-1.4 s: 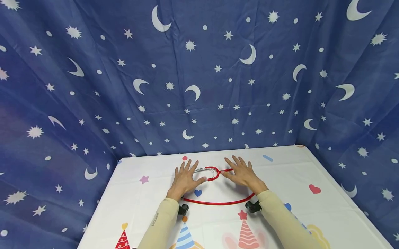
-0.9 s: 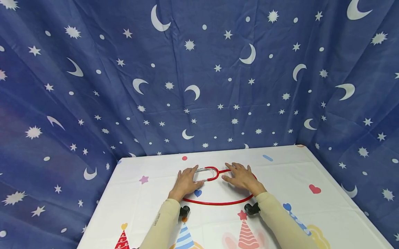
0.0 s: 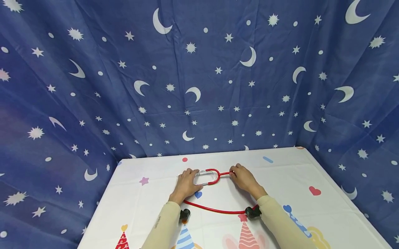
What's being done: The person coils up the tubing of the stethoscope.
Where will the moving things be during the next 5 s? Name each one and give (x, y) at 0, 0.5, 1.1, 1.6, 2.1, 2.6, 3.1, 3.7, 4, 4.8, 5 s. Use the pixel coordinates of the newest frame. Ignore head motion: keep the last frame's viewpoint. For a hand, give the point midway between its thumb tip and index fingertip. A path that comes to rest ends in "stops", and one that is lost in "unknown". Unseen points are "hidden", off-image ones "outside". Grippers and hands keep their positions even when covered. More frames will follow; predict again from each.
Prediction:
red stethoscope: (219, 174) (219, 168) (220, 164) (220, 165) (218, 165) (214, 159) (219, 164) (227, 171) (230, 176) (232, 179) (231, 179)
left hand: (200, 178) (196, 174) (202, 173) (202, 174) (199, 175) (195, 170) (199, 173) (204, 178) (208, 182) (215, 188) (216, 188)
right hand: (229, 174) (228, 168) (229, 165) (230, 166) (233, 167) (236, 166) (241, 159) (242, 150) (238, 150) (219, 165) (217, 168)

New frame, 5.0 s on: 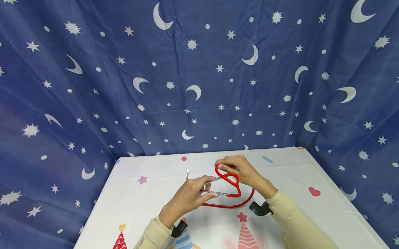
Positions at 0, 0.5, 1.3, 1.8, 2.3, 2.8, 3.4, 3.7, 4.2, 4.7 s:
red stethoscope: (232, 180) (231, 178) (217, 165) (210, 164) (206, 162) (202, 160) (198, 156) (197, 155) (194, 152) (200, 157)
left hand: (216, 189) (214, 185) (207, 173) (201, 169) (197, 166) (193, 164) (190, 161) (189, 160) (186, 157) (191, 162)
right hand: (217, 168) (217, 170) (215, 177) (214, 180) (220, 180) (221, 183) (224, 183) (226, 180) (229, 178) (232, 171)

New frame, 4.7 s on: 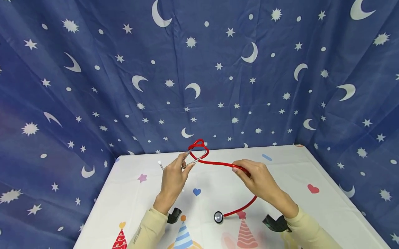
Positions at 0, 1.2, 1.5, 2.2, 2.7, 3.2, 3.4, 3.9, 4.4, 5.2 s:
red stethoscope: (199, 155) (224, 174) (225, 174) (228, 180) (224, 173) (218, 169) (217, 168) (214, 165) (208, 159) (207, 158)
left hand: (191, 160) (213, 179) (213, 181) (217, 185) (213, 179) (209, 177) (209, 176) (205, 173) (202, 167) (202, 166)
right hand: (231, 169) (227, 155) (225, 155) (219, 158) (218, 161) (219, 163) (221, 166) (215, 168) (216, 171) (212, 176)

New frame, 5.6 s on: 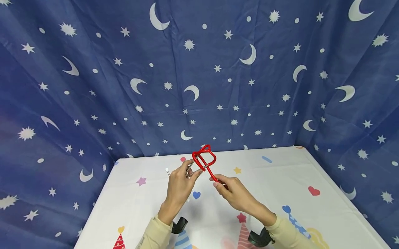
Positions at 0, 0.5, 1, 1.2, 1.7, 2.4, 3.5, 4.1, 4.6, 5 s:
red stethoscope: (203, 159) (201, 158) (201, 158) (201, 158) (198, 157) (207, 165) (220, 178) (222, 181) (217, 175) (213, 170)
left hand: (198, 167) (196, 166) (195, 167) (194, 165) (192, 165) (200, 171) (211, 182) (212, 186) (209, 182) (206, 178)
right hand: (210, 183) (214, 187) (216, 188) (216, 189) (220, 189) (224, 178) (222, 166) (220, 166) (219, 166) (219, 170)

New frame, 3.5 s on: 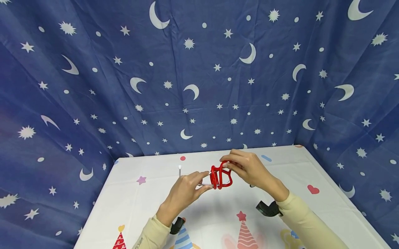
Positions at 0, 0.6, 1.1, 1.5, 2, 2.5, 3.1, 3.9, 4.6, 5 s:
red stethoscope: (219, 177) (222, 180) (217, 174) (213, 168) (209, 162) (203, 160) (201, 161) (204, 166) (207, 165) (209, 163)
left hand: (211, 181) (212, 184) (209, 181) (206, 177) (203, 171) (197, 168) (194, 168) (197, 172) (201, 171) (203, 171)
right hand: (222, 165) (220, 165) (219, 164) (218, 169) (218, 173) (214, 178) (214, 184) (214, 185) (212, 185) (217, 184)

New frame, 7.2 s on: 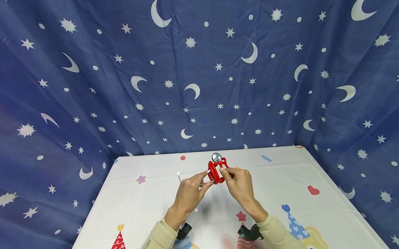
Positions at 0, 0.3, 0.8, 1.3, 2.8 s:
red stethoscope: (216, 171) (216, 170) (216, 171) (214, 172) (211, 178)
left hand: (210, 179) (211, 178) (210, 179) (205, 177) (202, 182)

